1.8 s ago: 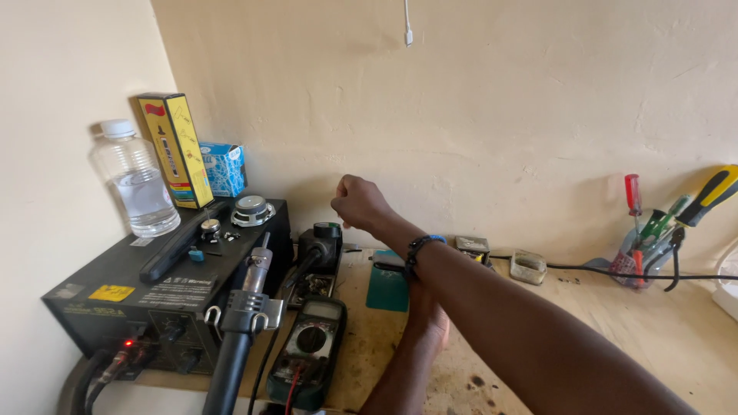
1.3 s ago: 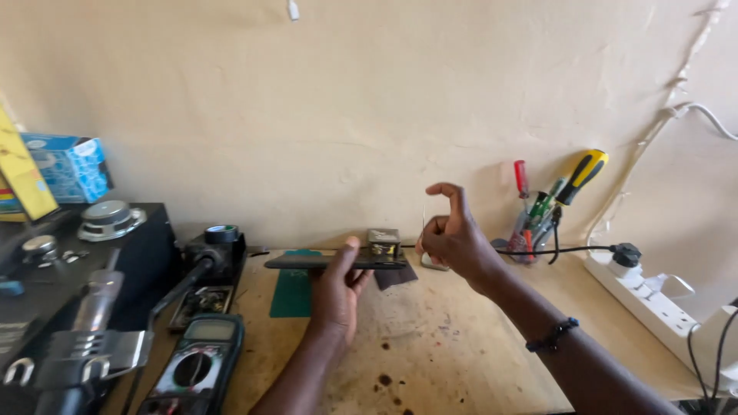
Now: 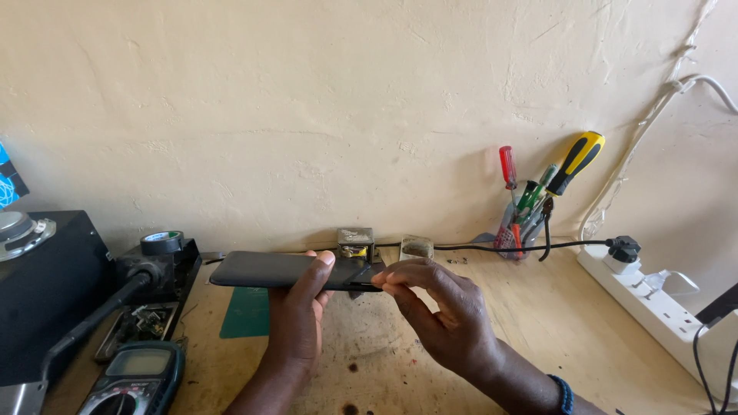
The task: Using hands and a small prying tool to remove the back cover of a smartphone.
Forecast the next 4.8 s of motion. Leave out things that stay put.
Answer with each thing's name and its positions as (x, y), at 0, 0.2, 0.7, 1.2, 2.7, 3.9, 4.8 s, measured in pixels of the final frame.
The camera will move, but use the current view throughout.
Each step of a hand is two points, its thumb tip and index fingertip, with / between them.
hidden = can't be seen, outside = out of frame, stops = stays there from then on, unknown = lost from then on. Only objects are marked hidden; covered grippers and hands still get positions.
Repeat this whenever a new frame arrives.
left hand: (325, 262)/(306, 247) (324, 261)/(307, 247) (321, 260)/(308, 247) (320, 260)/(309, 247) (324, 262)/(311, 246) (340, 266)/(301, 243) (330, 259)/(298, 246)
right hand: (389, 286)/(388, 282) (388, 293)/(387, 285) (385, 304)/(384, 298) (386, 307)/(382, 298) (390, 299)/(387, 294) (373, 295)/(377, 292) (390, 284)/(391, 285)

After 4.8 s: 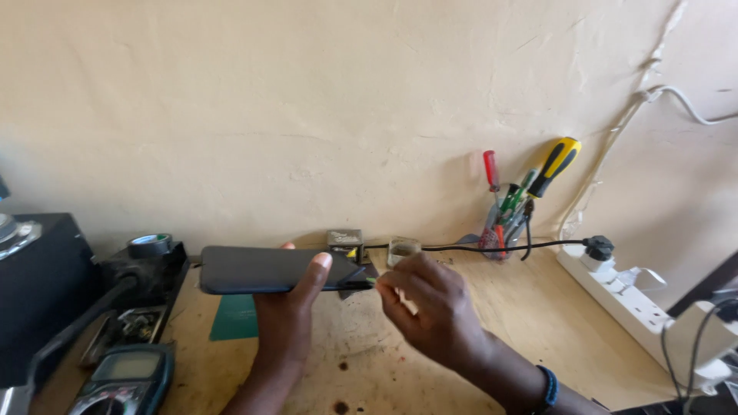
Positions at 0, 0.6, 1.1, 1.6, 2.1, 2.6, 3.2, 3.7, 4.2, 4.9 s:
black smartphone: (288, 271) (290, 271) (292, 270) (294, 268) (293, 268) (306, 273) (327, 282) (329, 283) (311, 270) (293, 267)
small green SIM card: (371, 280) (436, 272) (472, 267) stops
left hand: (321, 259)/(289, 247) (323, 262)/(306, 242) (322, 262)/(312, 242) (318, 264)/(308, 237) (312, 263)/(300, 232) (334, 272)/(329, 240) (346, 281)/(339, 258) (350, 289)/(348, 265) (318, 260)/(323, 251) (313, 253)/(293, 252)
right hand: (380, 282)/(381, 284) (474, 260)/(473, 264) (499, 250)/(479, 246) (411, 290)/(401, 295) (384, 310)/(367, 271) (386, 285)/(378, 285) (380, 278)/(373, 281) (377, 281)/(372, 286) (385, 280)/(371, 282) (367, 298)/(360, 287)

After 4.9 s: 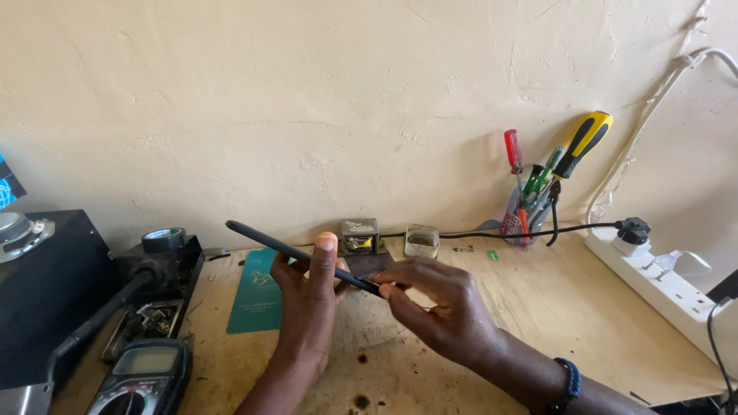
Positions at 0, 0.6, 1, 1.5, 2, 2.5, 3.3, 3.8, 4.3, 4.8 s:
black smartphone: (306, 258) (313, 261) (308, 260) (300, 257) (302, 257) (305, 248) (317, 248) (312, 240) (327, 246) (329, 245)
left hand: (326, 242)/(305, 243) (334, 243)/(303, 238) (327, 242)/(311, 240) (311, 236)/(298, 239) (323, 243)/(292, 236) (349, 253)/(284, 228) (335, 238)/(293, 217) (332, 242)/(278, 201) (363, 253)/(296, 202) (368, 259)/(293, 206)
right hand: (384, 288)/(375, 278) (391, 284)/(376, 285) (384, 299)/(373, 290) (385, 288)/(371, 280) (380, 291)/(371, 275) (374, 297)/(350, 252) (367, 266)/(350, 232) (375, 274)/(346, 239) (372, 247)/(343, 233) (353, 203)/(342, 150)

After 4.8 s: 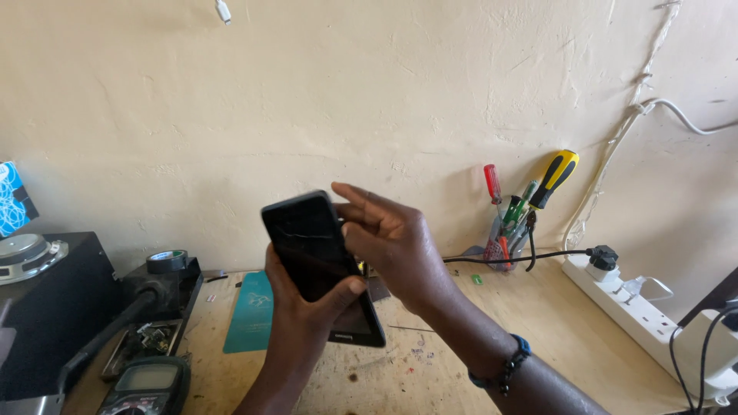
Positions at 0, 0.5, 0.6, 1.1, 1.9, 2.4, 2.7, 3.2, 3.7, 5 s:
black smartphone: (323, 267) (318, 261) (317, 255) (329, 261) (319, 256) (334, 257) (341, 269) (351, 275) (353, 275) (349, 270)
left hand: (358, 280)/(290, 231) (353, 263)/(303, 224) (350, 244)/(265, 191) (364, 249)/(309, 204) (364, 274)/(279, 202) (380, 293)/(296, 202) (382, 308)/(310, 213) (388, 315)/(322, 217) (389, 311)/(330, 222) (386, 308)/(313, 213)
right hand: (346, 229)/(336, 182) (348, 233)/(319, 193) (349, 231)/(325, 192) (361, 223)/(337, 206) (363, 242)/(336, 228) (384, 274)/(361, 236) (381, 283)/(358, 253) (392, 291)/(360, 267) (397, 285)/(355, 254) (406, 302)/(371, 258)

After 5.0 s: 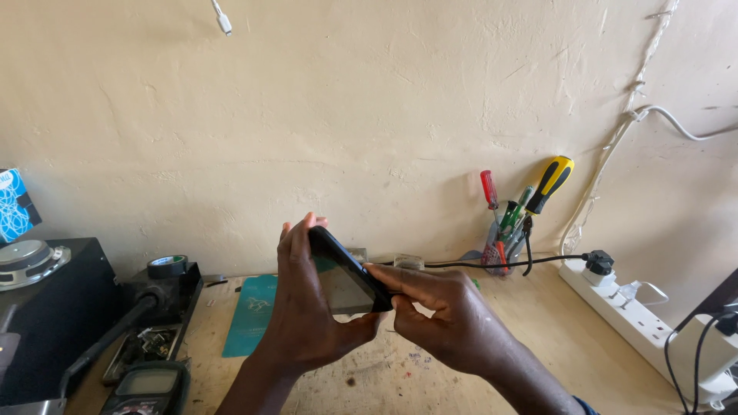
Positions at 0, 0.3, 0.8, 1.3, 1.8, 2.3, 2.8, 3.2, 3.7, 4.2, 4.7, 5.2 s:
black smartphone: (346, 274) (345, 274) (353, 282) (358, 286) (384, 303) (321, 279) (363, 280) (360, 273) (324, 256) (333, 261) stops
left hand: (383, 311)/(311, 218) (384, 312)/(311, 219) (387, 320)/(325, 226) (388, 318)/(330, 229) (410, 345)/(377, 246) (362, 323)/(269, 213) (396, 355)/(316, 216) (395, 332)/(319, 215) (302, 256)/(297, 225) (315, 257)/(306, 228) stops
right hand: (402, 306)/(368, 262) (398, 303)/(367, 262) (375, 272)/(358, 266) (378, 277)/(354, 265) (390, 277)/(362, 260) (376, 314)/(363, 265) (397, 299)/(388, 248) (398, 297)/(393, 253) (488, 245)/(472, 237) (511, 236)/(494, 218) (505, 235)/(499, 221) (506, 222)/(504, 211)

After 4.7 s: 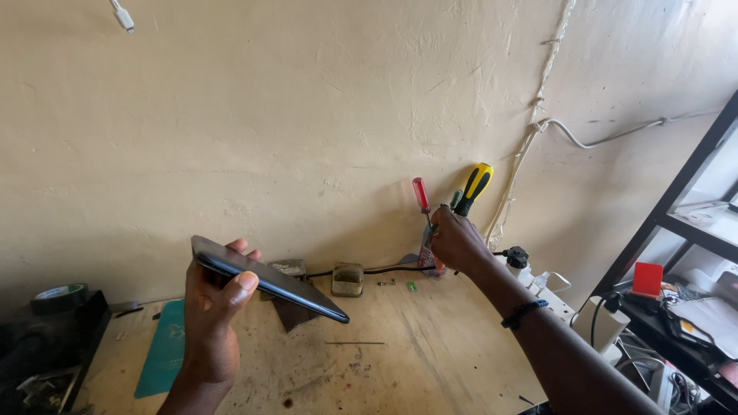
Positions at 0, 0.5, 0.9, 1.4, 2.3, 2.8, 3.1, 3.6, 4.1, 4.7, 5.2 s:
black smartphone: (268, 280) (270, 282) (270, 283) (269, 282) (259, 290) (224, 290) (214, 291) (214, 290) (219, 285) (225, 279) (217, 285)
orange plastic prying tool: (437, 262) (437, 262) (437, 262) (435, 256) (417, 222) (301, 278) (274, 281) (264, 283) (265, 285) (294, 290) (312, 302)
left hand: (247, 277)/(236, 244) (249, 277)/(238, 245) (249, 278)/(240, 246) (250, 278)/(240, 247) (231, 268)/(237, 251) (193, 251)/(198, 255) (184, 238)/(181, 260) (180, 241)/(172, 273) (222, 236)/(166, 268) (251, 250)/(163, 276) (217, 260)/(177, 270)
right hand: (439, 241)/(434, 227) (439, 228)/(437, 218) (455, 221)/(438, 220) (440, 247)/(436, 250) (427, 215)/(424, 205) (301, 272)/(311, 253) (269, 292)/(279, 246) (268, 285)/(274, 245) (271, 282)/(277, 252) (290, 290)/(293, 267) (308, 304)/(317, 283)

